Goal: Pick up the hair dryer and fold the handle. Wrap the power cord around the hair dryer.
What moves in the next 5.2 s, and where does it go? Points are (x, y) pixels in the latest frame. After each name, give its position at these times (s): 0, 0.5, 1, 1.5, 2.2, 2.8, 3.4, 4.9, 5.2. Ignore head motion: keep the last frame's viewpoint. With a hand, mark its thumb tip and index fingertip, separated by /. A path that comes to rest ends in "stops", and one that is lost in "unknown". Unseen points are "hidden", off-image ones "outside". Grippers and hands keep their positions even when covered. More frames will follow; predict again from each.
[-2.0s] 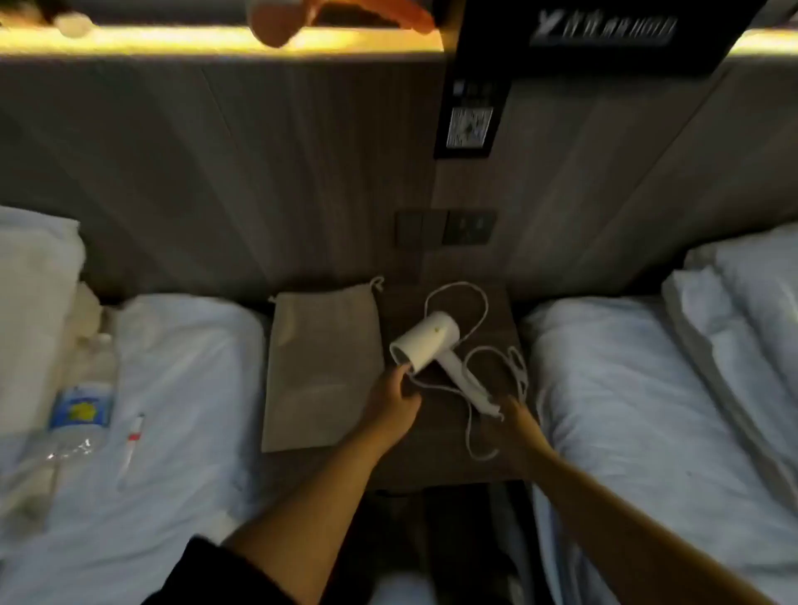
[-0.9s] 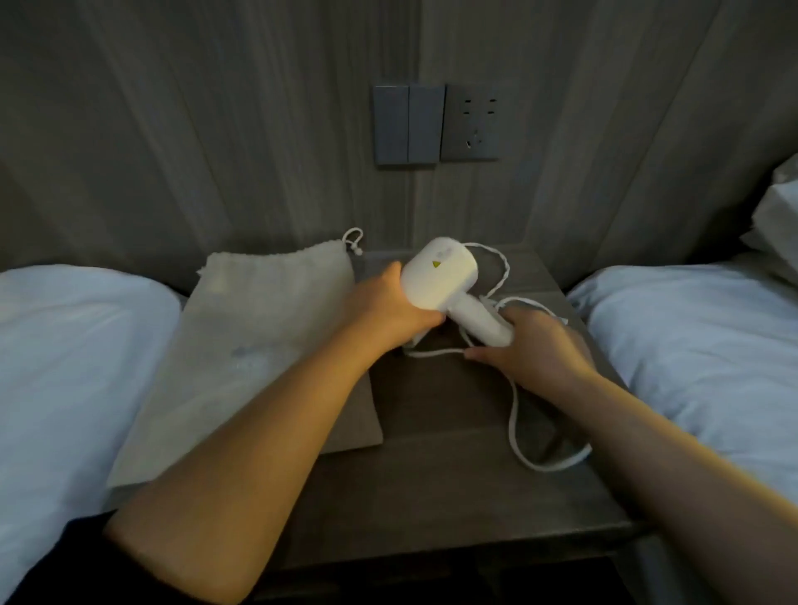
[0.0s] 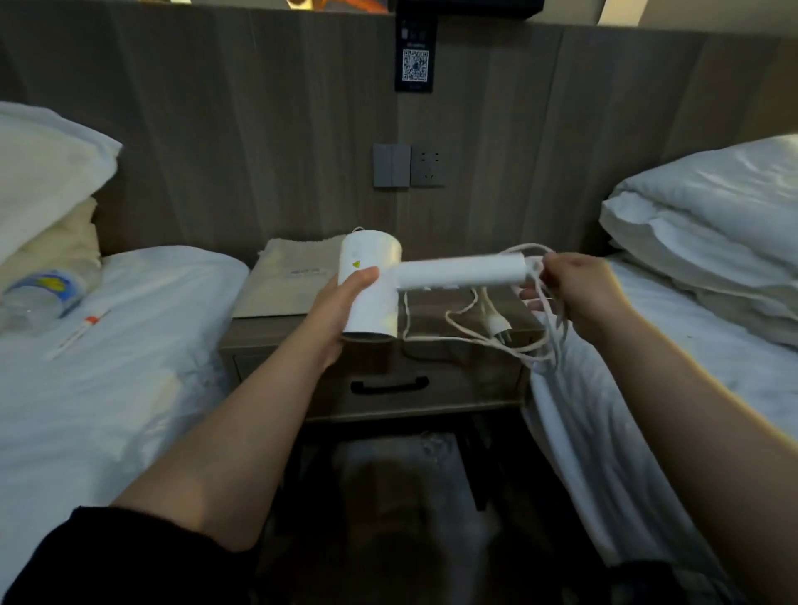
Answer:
white folding hair dryer with cord: (389, 279) (364, 283) (388, 341) (385, 363) (388, 367) (400, 379) (399, 389) (420, 375) (398, 337)
left hand: (380, 271)/(374, 277) (350, 272)/(357, 285) (383, 330)/(364, 308) (376, 354)/(365, 337) (387, 361)/(368, 338) (396, 351)/(379, 341) (374, 344)/(370, 353) (414, 404)/(409, 372) (394, 357)/(392, 353)
right hand: (542, 257)/(529, 274) (595, 347)/(577, 355) (524, 318)/(508, 323) (424, 366)/(431, 391) (434, 370)/(450, 396) (443, 363)/(463, 400) (428, 365)/(435, 402) (473, 355)/(463, 392) (460, 373)/(466, 392)

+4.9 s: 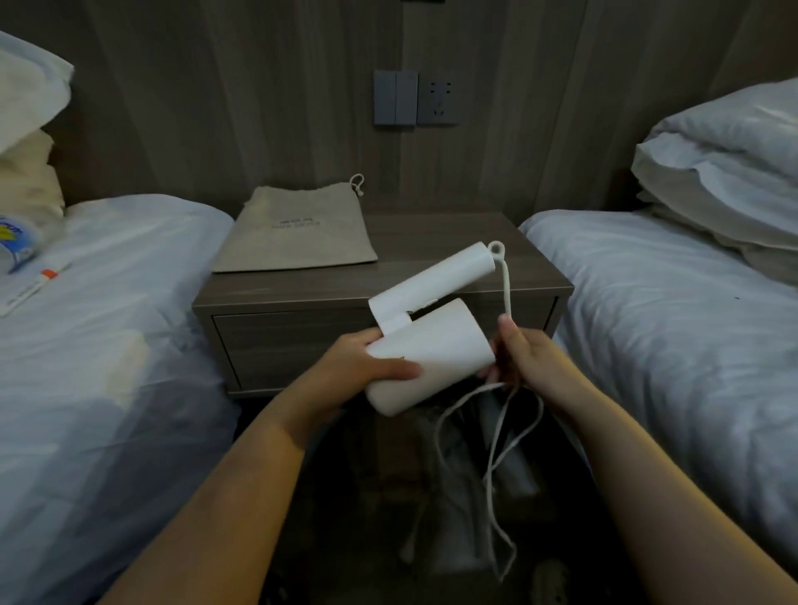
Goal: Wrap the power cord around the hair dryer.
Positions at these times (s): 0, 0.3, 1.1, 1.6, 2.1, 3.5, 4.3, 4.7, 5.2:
white folding hair dryer with cord: (433, 339) (406, 293) (387, 285) (432, 340) (416, 322) (461, 414) (482, 372) (469, 345) (447, 345)
left hand: (426, 374)/(419, 336) (401, 317)/(399, 314) (394, 309)/(354, 292) (427, 384)/(404, 320) (419, 347)/(395, 319) (433, 454)/(447, 350) (455, 445)/(457, 318) (457, 408)/(418, 290) (429, 407)/(425, 290)
right hand: (495, 317)/(482, 359) (478, 338)/(485, 360) (445, 408)/(404, 372) (462, 365)/(443, 364) (496, 376)/(483, 377) (489, 343)/(492, 386) (528, 344)/(520, 336) (492, 383)/(491, 391) (515, 312)/(449, 338)

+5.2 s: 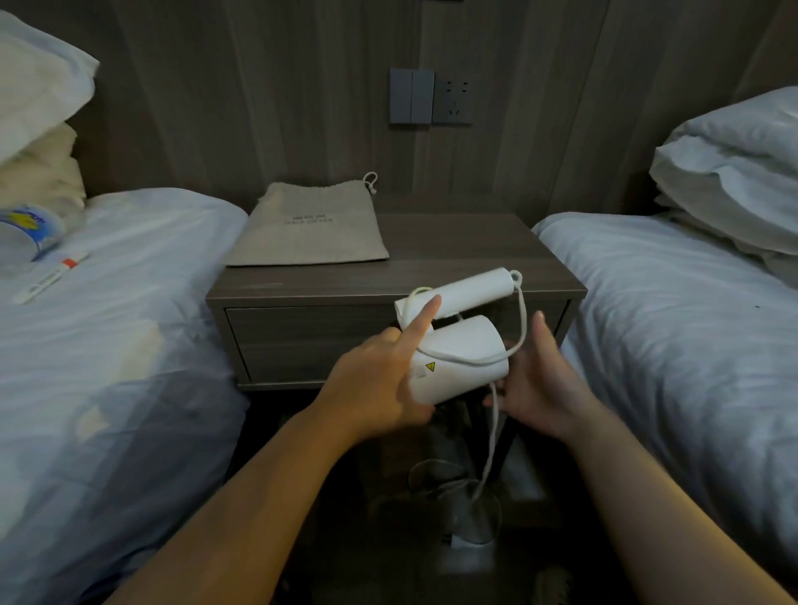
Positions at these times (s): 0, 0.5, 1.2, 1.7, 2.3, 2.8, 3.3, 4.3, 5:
white folding hair dryer with cord: (456, 344) (485, 345) (456, 356) (467, 359) (465, 337) (465, 341) (477, 356) (441, 311) (451, 360)
left hand: (437, 406)/(436, 288) (462, 418)/(442, 278) (427, 404)/(440, 296) (441, 411)/(443, 294) (456, 407)/(429, 292) (463, 407)/(437, 309) (477, 407)/(454, 324) (448, 368)/(416, 274) (412, 402)/(453, 332)
right hand: (526, 313)/(459, 337) (523, 374)/(512, 368) (511, 333)/(487, 345) (532, 339)/(520, 356) (513, 320)/(479, 350) (513, 332)/(502, 345) (499, 366)/(506, 365) (474, 368)/(494, 389) (517, 355)/(501, 359)

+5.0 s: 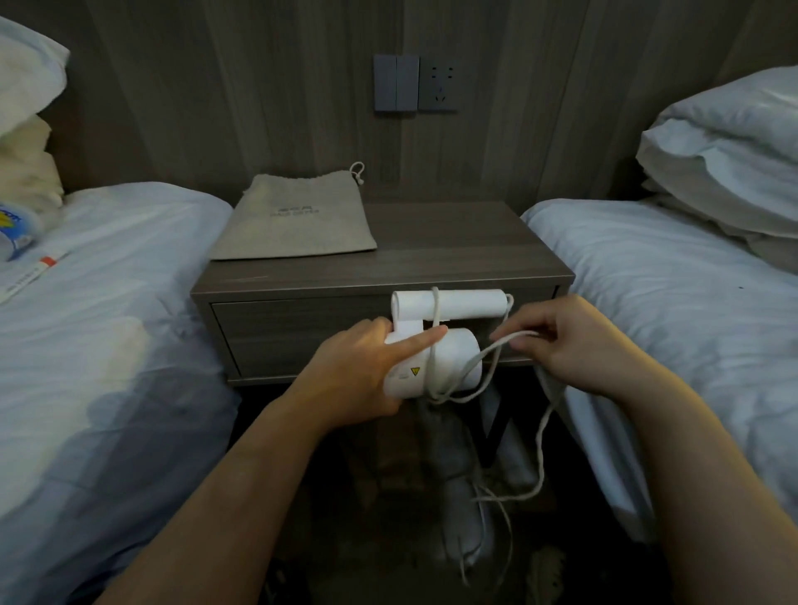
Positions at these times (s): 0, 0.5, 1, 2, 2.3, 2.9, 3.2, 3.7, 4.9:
white folding hair dryer with cord: (440, 348) (483, 391) (467, 396) (456, 343) (435, 315) (420, 298) (416, 292) (401, 288) (474, 374)
left hand: (402, 391)/(441, 320) (442, 420)/(500, 368) (426, 416)/(480, 355) (434, 408)/(435, 313) (425, 364)/(404, 281) (424, 359)/(391, 263) (409, 353)/(393, 268) (384, 358)/(382, 270) (419, 409)/(478, 342)
right hand: (505, 342)/(489, 345) (505, 338)/(486, 316) (473, 333)/(479, 336) (488, 335)/(493, 341) (470, 337)/(485, 364) (457, 346)/(481, 375) (449, 354)/(465, 376) (481, 355)/(463, 365) (499, 313)/(487, 310)

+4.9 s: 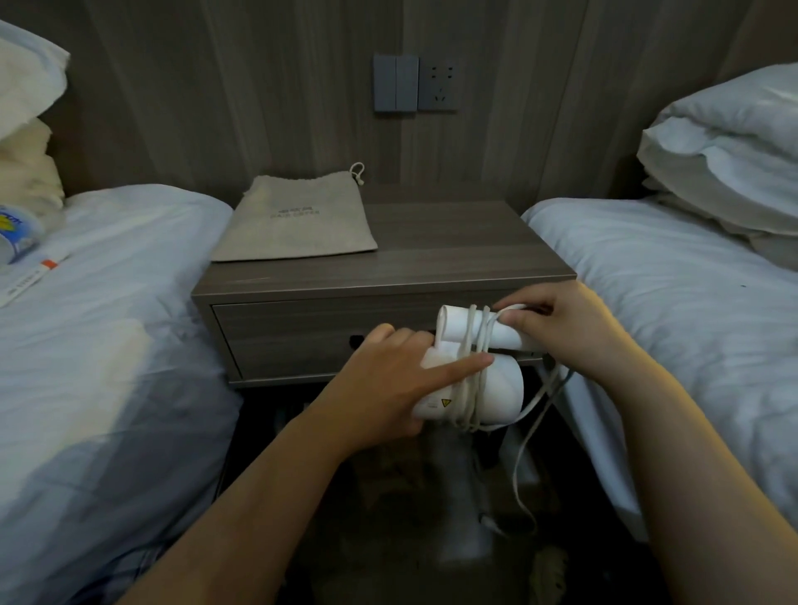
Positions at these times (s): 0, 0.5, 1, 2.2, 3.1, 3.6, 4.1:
white folding hair dryer with cord: (475, 374) (464, 382) (473, 394) (422, 294) (389, 275) (450, 365) (483, 390)
left hand: (421, 410)/(479, 342) (425, 412)/(469, 344) (433, 444)/(468, 352) (425, 351)/(390, 258) (379, 341)/(370, 252) (416, 401)/(457, 331) (431, 427)/(486, 359)
right hand: (500, 313)/(488, 311) (484, 313)/(530, 333) (534, 319)/(531, 329) (461, 339)/(491, 367) (478, 334)/(471, 352) (495, 327)/(501, 345) (518, 318)/(516, 323)

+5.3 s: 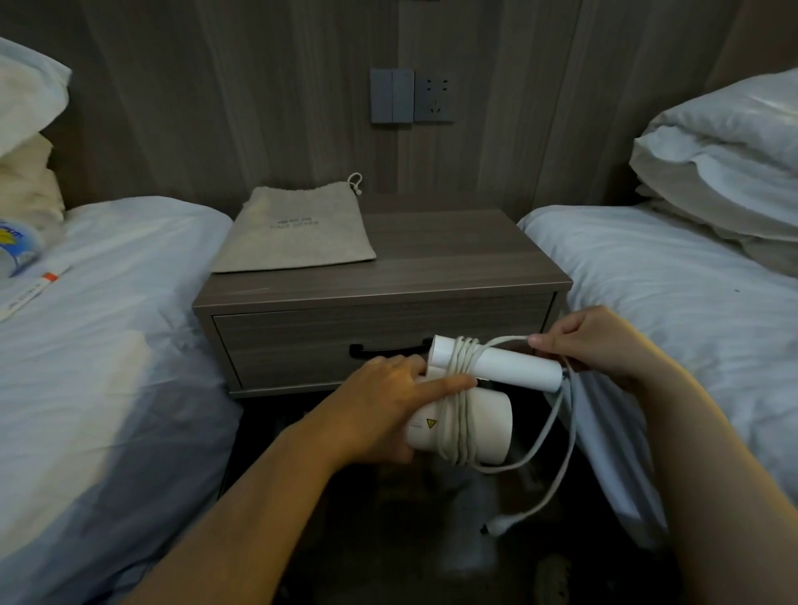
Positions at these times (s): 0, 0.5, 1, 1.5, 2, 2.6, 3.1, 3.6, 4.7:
white folding hair dryer with cord: (466, 407) (477, 391) (454, 342) (424, 314) (434, 312) (431, 340) (418, 345) (436, 334) (402, 313)
left hand: (426, 441)/(477, 367) (440, 451)/(471, 344) (450, 396)/(439, 313) (434, 367)/(392, 279) (451, 376)/(411, 274) (389, 311)/(362, 266) (381, 310)/(385, 292) (452, 408)/(407, 286) (394, 365)/(388, 270)
right hand: (523, 340)/(544, 359) (522, 327)/(532, 338) (492, 348)/(489, 361) (462, 306)/(458, 373) (461, 300)/(451, 352) (457, 317)/(461, 360) (446, 328)/(455, 372) (453, 322)/(474, 358) (479, 335)/(469, 337)

